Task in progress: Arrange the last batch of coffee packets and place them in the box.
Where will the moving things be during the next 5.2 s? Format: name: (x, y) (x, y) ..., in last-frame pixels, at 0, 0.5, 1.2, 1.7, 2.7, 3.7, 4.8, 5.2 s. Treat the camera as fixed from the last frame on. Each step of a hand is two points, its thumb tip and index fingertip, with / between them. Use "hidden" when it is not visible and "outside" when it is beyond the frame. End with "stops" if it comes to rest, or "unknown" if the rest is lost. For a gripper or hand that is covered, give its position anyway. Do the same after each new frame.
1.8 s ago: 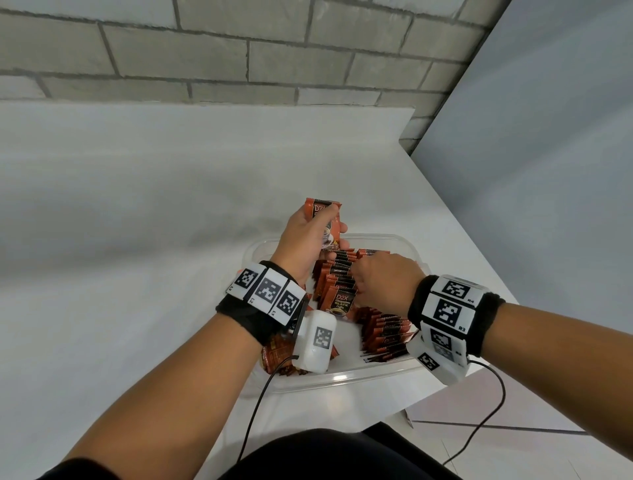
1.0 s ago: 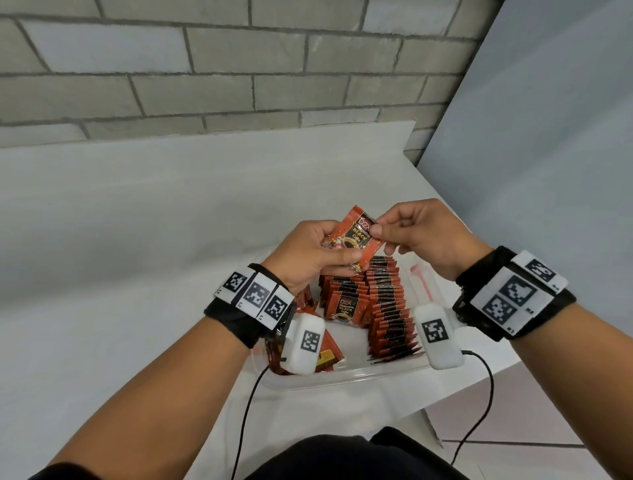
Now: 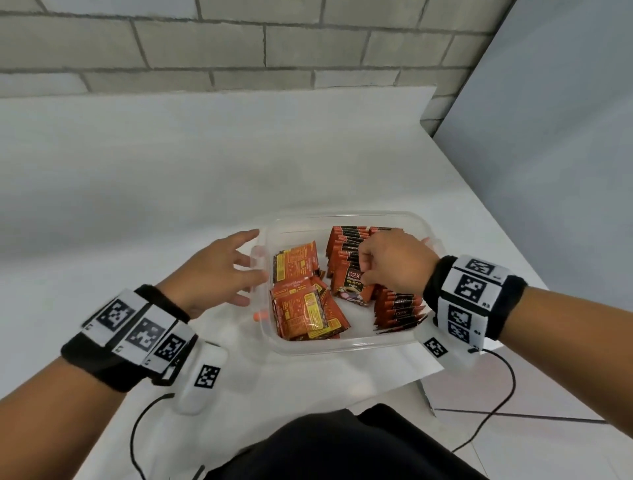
right hand: (361, 274)/(364, 274) (372, 271)/(375, 274) (364, 274)/(372, 272) (360, 276)/(368, 274) (351, 310)/(358, 316) (303, 280)/(321, 289) (301, 306)/(294, 301) (306, 307)/(291, 297)

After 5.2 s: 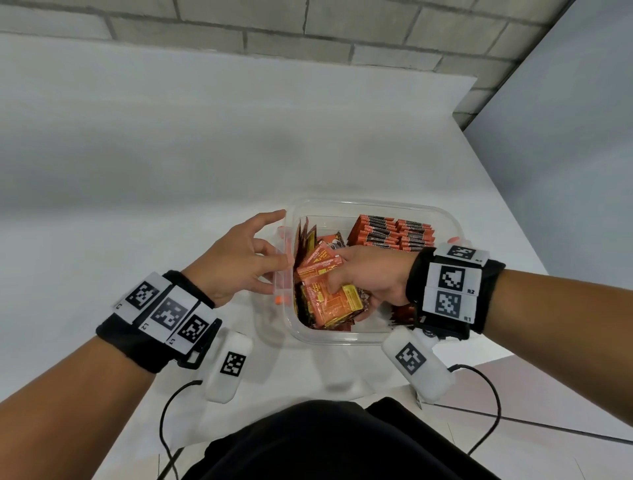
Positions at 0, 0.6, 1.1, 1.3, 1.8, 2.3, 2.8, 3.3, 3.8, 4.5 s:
bunch of orange coffee packets: (330, 291) (377, 228) (423, 222) (435, 226) (436, 230) (441, 234) (445, 234) (450, 239) (450, 232) (436, 231)
left hand: (294, 261)/(288, 213) (336, 182)/(315, 154) (428, 226)/(443, 219) (433, 234)/(451, 229) (441, 235)/(446, 235) (446, 246)/(444, 234) (447, 225)/(448, 230) (433, 232)/(448, 233) (435, 212)/(448, 226) (450, 226)/(458, 229)
right hand: (329, 295)/(312, 283) (371, 234)/(354, 210) (405, 229)/(412, 188) (418, 238)/(459, 177) (469, 236)/(470, 233) (474, 235)/(477, 244) (457, 240)/(469, 226) (476, 234)/(475, 221) (472, 231)/(475, 219) (439, 228)/(448, 196)

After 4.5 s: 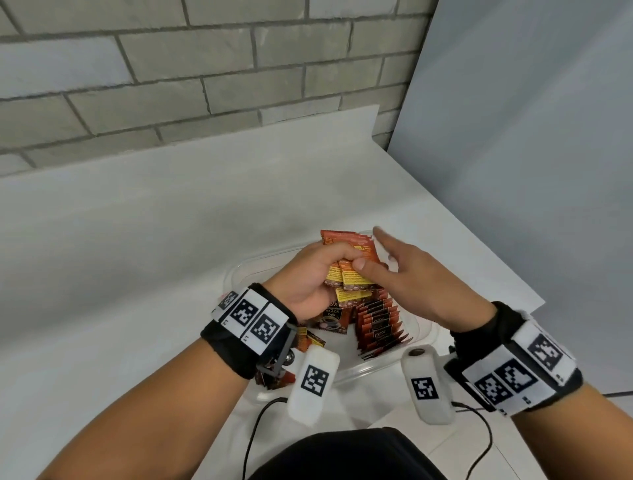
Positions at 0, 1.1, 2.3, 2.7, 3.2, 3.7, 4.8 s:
bunch of orange coffee packets: (349, 263) (350, 256) (302, 228) (283, 239) (279, 245) (279, 244) (312, 260)
orange and black coffee packet: hidden hidden (342, 243) (326, 297) (314, 315) (309, 312) (326, 314)
left hand: (364, 253)/(376, 251) (353, 249)/(372, 243) (335, 250)/(336, 229) (296, 233)/(295, 224) (296, 238)/(292, 236) (293, 236)/(293, 235) (324, 255)/(329, 243)
right hand: (352, 260)/(359, 224) (345, 253)/(354, 201) (354, 250)/(355, 235) (334, 290)/(326, 285) (335, 303)/(331, 311) (330, 296)/(328, 302) (326, 252)/(322, 231)

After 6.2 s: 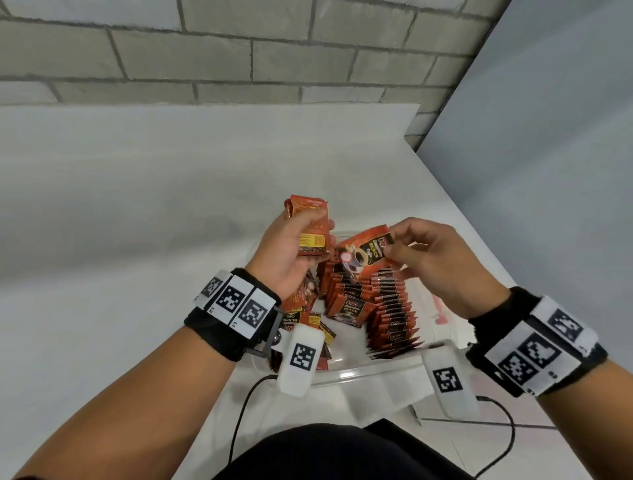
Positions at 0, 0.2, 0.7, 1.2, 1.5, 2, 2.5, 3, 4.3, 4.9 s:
bunch of orange coffee packets: (310, 226) (305, 226) (307, 229) (312, 231) (322, 242) (335, 255) (321, 232) (315, 232) stops
orange and black coffee packet: (366, 251) (349, 308) (346, 312) (344, 311) (351, 311) (351, 311) (351, 311) (351, 311) hidden hidden
orange and black coffee packet: hidden hidden hidden hidden hidden (368, 236) (352, 246) (375, 253) (342, 310) (343, 313)
left hand: (327, 211)/(326, 210) (321, 211)/(322, 212) (321, 215)/(325, 215) (323, 216)/(330, 219) (328, 230)/(336, 221) (351, 219)/(365, 231) (349, 235)/(352, 215) (326, 207)/(331, 207) (319, 208)/(330, 210) (319, 209)/(329, 211)
right hand: (386, 247)/(382, 245) (359, 301)/(356, 303) (371, 305)/(367, 311) (362, 307)/(365, 305) (352, 291)/(360, 287) (379, 241)/(388, 235) (361, 261)/(365, 252) (386, 252)/(380, 242) (366, 299)/(365, 306) (358, 306)/(359, 305)

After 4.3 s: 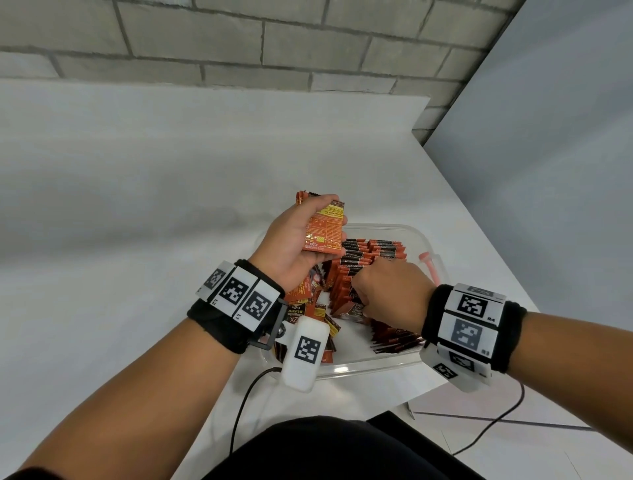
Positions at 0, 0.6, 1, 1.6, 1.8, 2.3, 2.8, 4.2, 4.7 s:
bunch of orange coffee packets: (322, 225) (324, 225) (333, 235) (338, 233) (330, 225) (324, 226) (322, 226) (323, 227) (339, 238)
orange and black coffee packet: hidden hidden hidden (376, 230) (361, 249) (363, 299) (354, 311) (349, 313) (359, 315)
left hand: (331, 198)/(342, 200) (331, 199)/(341, 202) (341, 226)/(349, 212) (354, 201)/(361, 220) (355, 233)/(362, 216) (345, 208)/(348, 207) (344, 209)/(346, 208) (342, 209)/(347, 209) (346, 226)/(354, 226)
right hand: (373, 293)/(373, 299) (365, 299)/(366, 299) (358, 263)/(367, 261) (380, 239)/(393, 235) (360, 267)/(362, 237) (377, 294)/(374, 287) (371, 307)/(368, 309) (366, 299)/(369, 301) (367, 275)/(374, 266)

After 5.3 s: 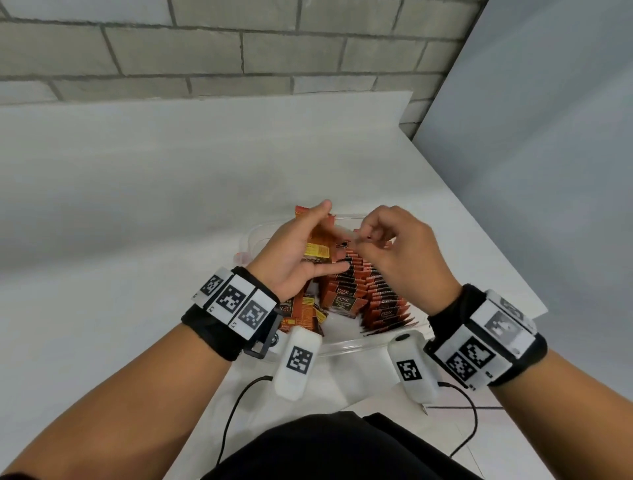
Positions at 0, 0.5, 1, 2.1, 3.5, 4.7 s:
bunch of orange coffee packets: (315, 236) (303, 217) (306, 222) (300, 224) (308, 233) (356, 221)
orange and black coffee packet: (342, 234) (332, 230) (344, 241) (336, 302) (344, 306) (344, 306)
left hand: (335, 207)/(343, 222) (334, 227)/(339, 210) (330, 220)/(330, 217) (313, 207)/(316, 212) (312, 227)/(319, 221) (346, 235)/(344, 229)
right hand: (350, 243)/(361, 239) (340, 241)/(347, 221) (360, 246)/(362, 240) (349, 299)/(354, 302) (350, 292)/(366, 283) (368, 217)/(370, 213)

